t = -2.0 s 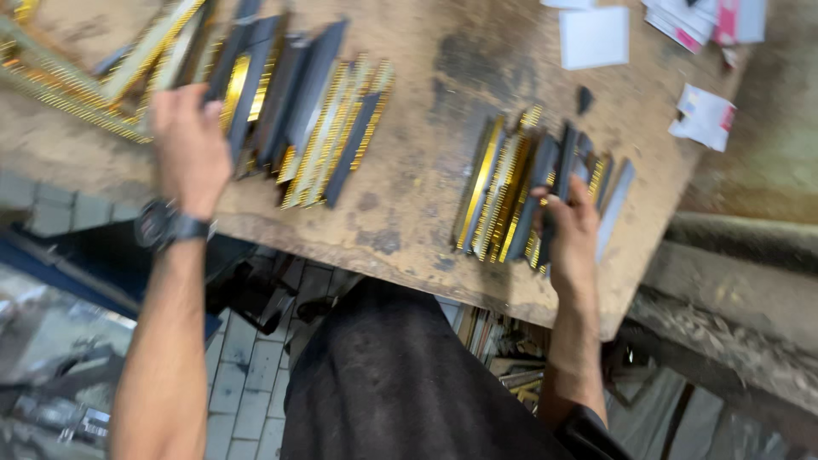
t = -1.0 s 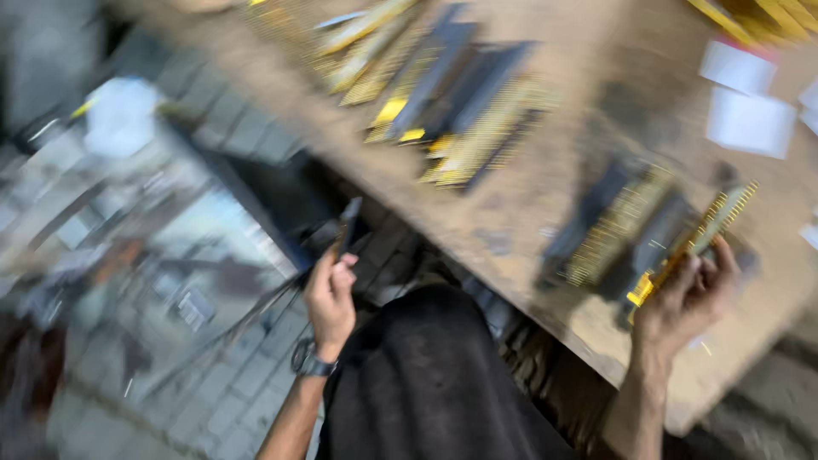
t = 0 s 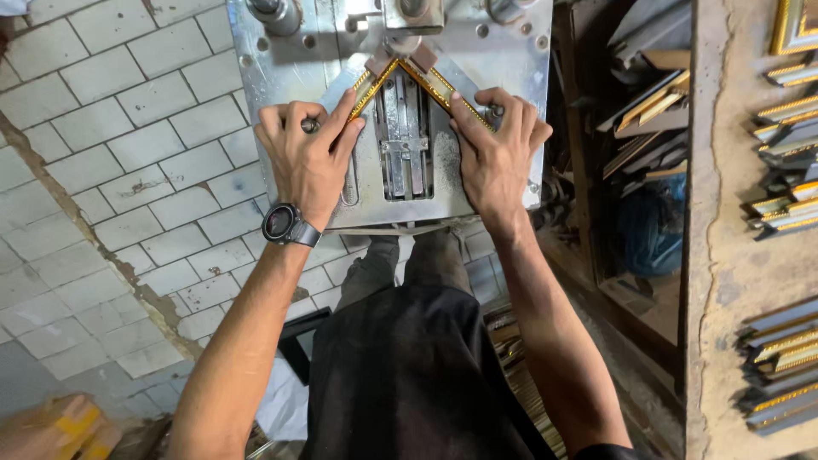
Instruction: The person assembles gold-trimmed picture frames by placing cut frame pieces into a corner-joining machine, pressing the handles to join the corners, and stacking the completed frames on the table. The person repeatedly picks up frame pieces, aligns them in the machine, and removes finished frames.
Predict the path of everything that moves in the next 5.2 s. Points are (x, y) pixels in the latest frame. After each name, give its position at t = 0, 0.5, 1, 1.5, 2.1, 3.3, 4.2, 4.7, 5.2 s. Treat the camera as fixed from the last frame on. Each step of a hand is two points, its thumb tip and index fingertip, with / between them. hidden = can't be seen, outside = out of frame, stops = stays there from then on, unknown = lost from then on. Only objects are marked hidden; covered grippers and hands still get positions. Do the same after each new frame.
long gold-trimmed frame piece: (362, 93) (323, 80) (317, 98) (309, 117) (367, 99) (361, 136) (365, 226) stops
short gold-trimmed frame piece: (441, 92) (578, 85) (512, 129) (465, 160) (455, 94) (434, 164) outside outside (459, 260)
long gold-trimmed frame piece: hidden hidden hidden hidden hidden hidden outside outside (312, 310)
short gold-trimmed frame piece: hidden hidden hidden hidden hidden hidden (801, 388) outside (414, 218)
left hand: (362, 131)/(355, 103) (365, 96)/(362, 75) unknown
right hand: (452, 121)/(449, 97) (438, 126)/(428, 100) (412, 122)/(411, 105) (400, 158)/(389, 136) (451, 130)/(452, 108) (445, 140)/(443, 114) (770, 375)/(791, 389) outside (476, 240)/(457, 214)

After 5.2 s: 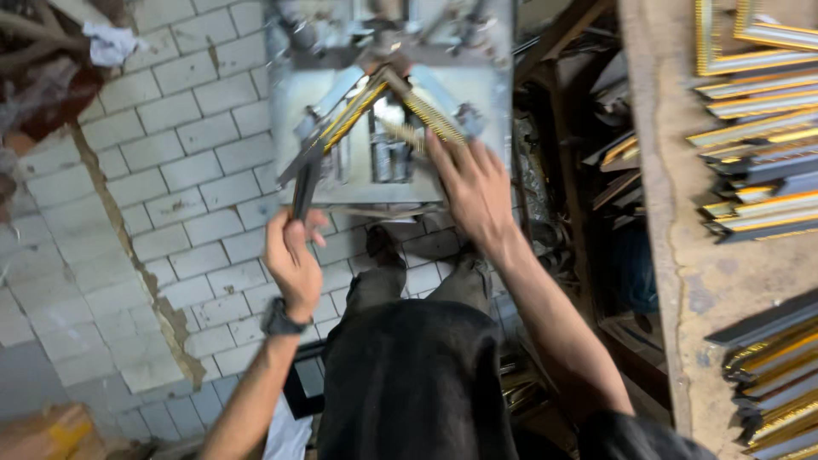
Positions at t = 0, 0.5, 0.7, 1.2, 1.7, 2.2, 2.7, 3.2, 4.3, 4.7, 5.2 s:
long gold-trimmed frame piece: (348, 115) (348, 115) (348, 115) (348, 115) (348, 115) (363, 126) (354, 188) (379, 177) (367, 186) (370, 179) (345, 162)
short gold-trimmed frame piece: (428, 112) (432, 143) (432, 143) (432, 143) (432, 143) (427, 138) (356, 85) (386, 81) (380, 87) (387, 96) (417, 123)
long gold-trimmed frame piece: (307, 185) (359, 81) (370, 70) (381, 77) (383, 70) (390, 75) (447, 80) (441, 75) (435, 82) (436, 91) (467, 192)
short gold-trimmed frame piece: (406, 135) (446, 106) (450, 87) (438, 79) (440, 71) (440, 77) (446, 197) (439, 182) (431, 191) (431, 190) (393, 231)
left hand: (304, 214)/(313, 200) (360, 109)/(350, 98) (369, 98)/(362, 84) (378, 102)/(374, 84) (378, 100)/(373, 94) (404, 128)/(400, 99) (351, 128)/(340, 128) (382, 104)/(376, 85) (380, 106)/(371, 104) (391, 93)/(380, 83) (333, 65)/(315, 39)
right hand: (461, 167)/(443, 130) (464, 146)/(468, 126) (468, 119)/(467, 96) (456, 106)/(455, 85) (446, 104)/(453, 90) (439, 96)/(451, 85) (461, 117)/(463, 93) (450, 101)/(455, 79) (446, 110)/(456, 101) (449, 99)/(457, 87) (400, 135)/(396, 116)

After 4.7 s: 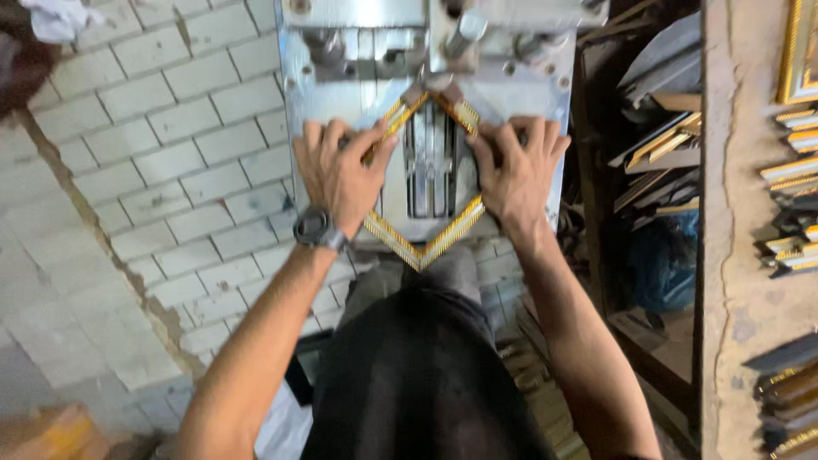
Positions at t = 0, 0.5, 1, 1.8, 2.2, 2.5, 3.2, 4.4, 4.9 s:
long gold-trimmed frame piece: (387, 238) (358, 233) (477, 84) (469, 118) (495, 71) (501, 148) outside hidden outside
short gold-trimmed frame piece: (397, 118) (442, 159) (460, 198) (453, 232) (477, 193) (541, 210) (726, 261) hidden outside
long gold-trimmed frame piece: (461, 114) (499, 230) (391, 199) (390, 237) (417, 184) (403, 195) (815, 189) hidden outside
short gold-trimmed frame piece: (454, 233) (410, 273) (395, 72) (393, 116) (427, 65) (431, 119) outside hidden outside
left hand: (403, 115)/(388, 100) (333, 99)/(307, 65) (379, 122)/(368, 112) (402, 128)/(348, 71) (415, 92)/(376, 51) (402, 216)/(363, 212) (446, 215)/(429, 188) (487, 223)/(488, 220) (481, 198)/(477, 188)
right hand: (473, 116)/(483, 102) (417, 171)/(412, 150) (489, 122)/(490, 102) (475, 137)/(497, 115) (506, 105)/(530, 90) (435, 197)/(442, 170) (725, 287)/(789, 270) unknown

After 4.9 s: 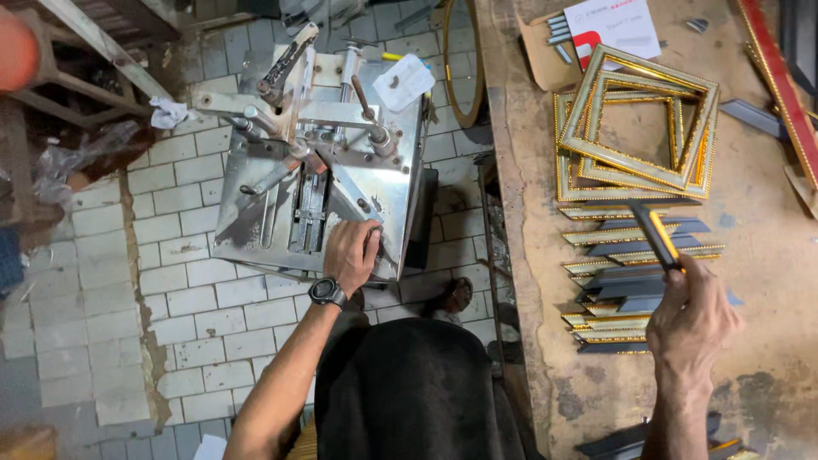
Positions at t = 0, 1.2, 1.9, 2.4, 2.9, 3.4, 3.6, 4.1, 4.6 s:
long gold-trimmed frame piece: (657, 238) (364, 278) (395, 281) (296, 153) (318, 118) (318, 121) (324, 119) (322, 118) (305, 118)
short gold-trimmed frame piece: hidden outside outside (382, 195) (372, 135) (378, 143) (378, 136) (379, 135) (371, 133)
left hand: (377, 230)/(374, 222) (346, 292)/(357, 287) (376, 301)/(380, 299) (287, 183)/(285, 160) (320, 143)/(319, 129) (319, 144)/(318, 127) (322, 145)/(322, 127) (323, 144)/(323, 130) (311, 138)/(310, 128)
right hand: (670, 272)/(671, 266) outside outside (390, 233)/(387, 216) (375, 163)/(378, 150) (377, 157)/(381, 144) (374, 149)/(378, 136) (371, 148)/(377, 136) (358, 143)/(368, 139)

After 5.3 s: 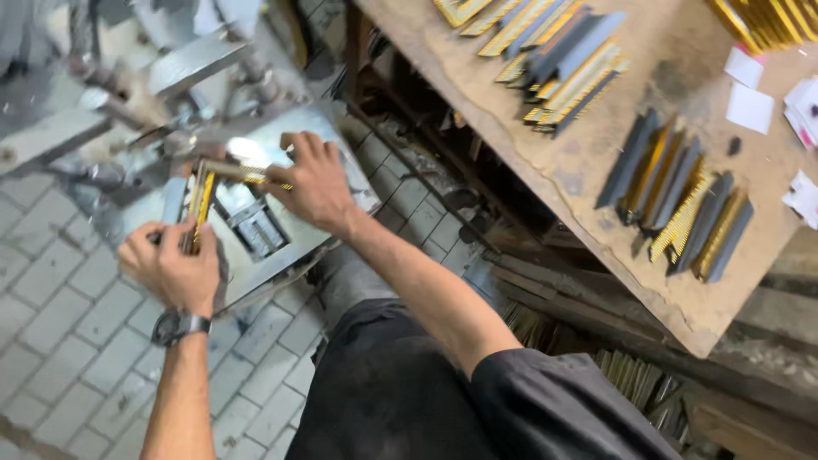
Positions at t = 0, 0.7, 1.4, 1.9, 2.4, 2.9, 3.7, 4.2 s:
long gold-trimmed frame piece: (198, 204) (144, 228) (144, 228) (144, 228) (144, 228) (144, 228) (144, 228) (192, 260)
short gold-trimmed frame piece: (243, 172) (203, 210) (203, 210) (201, 159) (246, 234) (246, 234) (246, 234) (242, 240)
long gold-trimmed frame piece: hidden (582, 42) (378, 159) (88, 332) (141, 227) (143, 194) (139, 198) (177, 217)
short gold-trimmed frame piece: hidden (680, 223) (610, 197) (130, 214) (234, 185) (202, 162) (202, 167) (231, 185)
left hand: (203, 218)/(192, 218) (584, 89)/(580, 56) (378, 193)/(381, 185) (127, 382)/(124, 353) (149, 256)/(122, 237) (156, 228)/(139, 212) (147, 214)/(132, 204) (233, 245)/(227, 227)
right hand: (266, 185)/(268, 166) (661, 228)/(677, 235) (614, 207)/(608, 173) (218, 225)/(166, 216) (271, 214)/(254, 196) (234, 184)/(217, 167) (226, 178)/(224, 169) (222, 185)/(221, 173)

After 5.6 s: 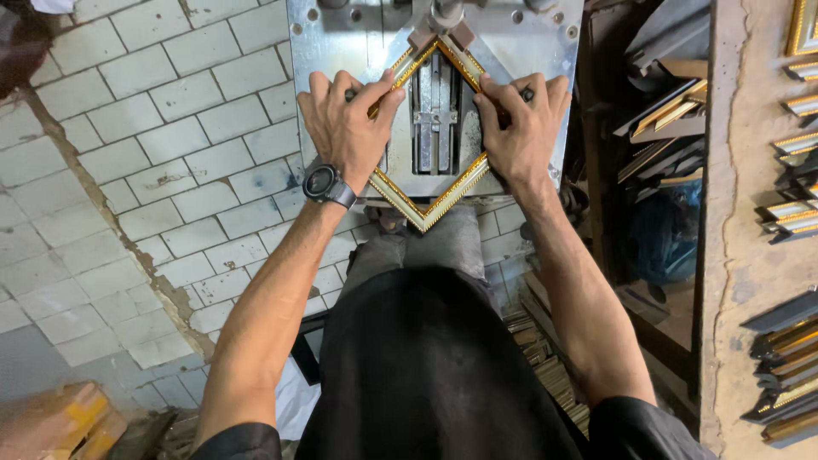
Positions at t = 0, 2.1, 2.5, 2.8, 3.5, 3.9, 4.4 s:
long gold-trimmed frame piece: (394, 198) (487, 203) (454, 151) (474, 137) (467, 131) (496, 122) (468, 259)
short gold-trimmed frame piece: (406, 66) (526, 253) (449, 225) (455, 216) (450, 237) (452, 212) (422, 310)
long gold-trimmed frame piece: (467, 66) (470, 275) (397, 238) (394, 226) (393, 244) (396, 216) (341, 301)
short gold-trimmed frame piece: (458, 192) (440, 211) (374, 132) (399, 108) (407, 126) (408, 100) (367, 227)
left hand: (398, 94)/(390, 85) (354, 319)/(344, 306) (379, 185)/(367, 154) (388, 146)/(387, 133) (397, 143)/(394, 130) (406, 138)/(394, 116) (417, 309)/(418, 280)
right hand: (475, 101)/(483, 85) (532, 194)/(534, 186) (475, 155)/(490, 157) (486, 155)/(503, 159) (471, 148)/(474, 132) (470, 131)/(481, 118) (489, 275)/(502, 244)

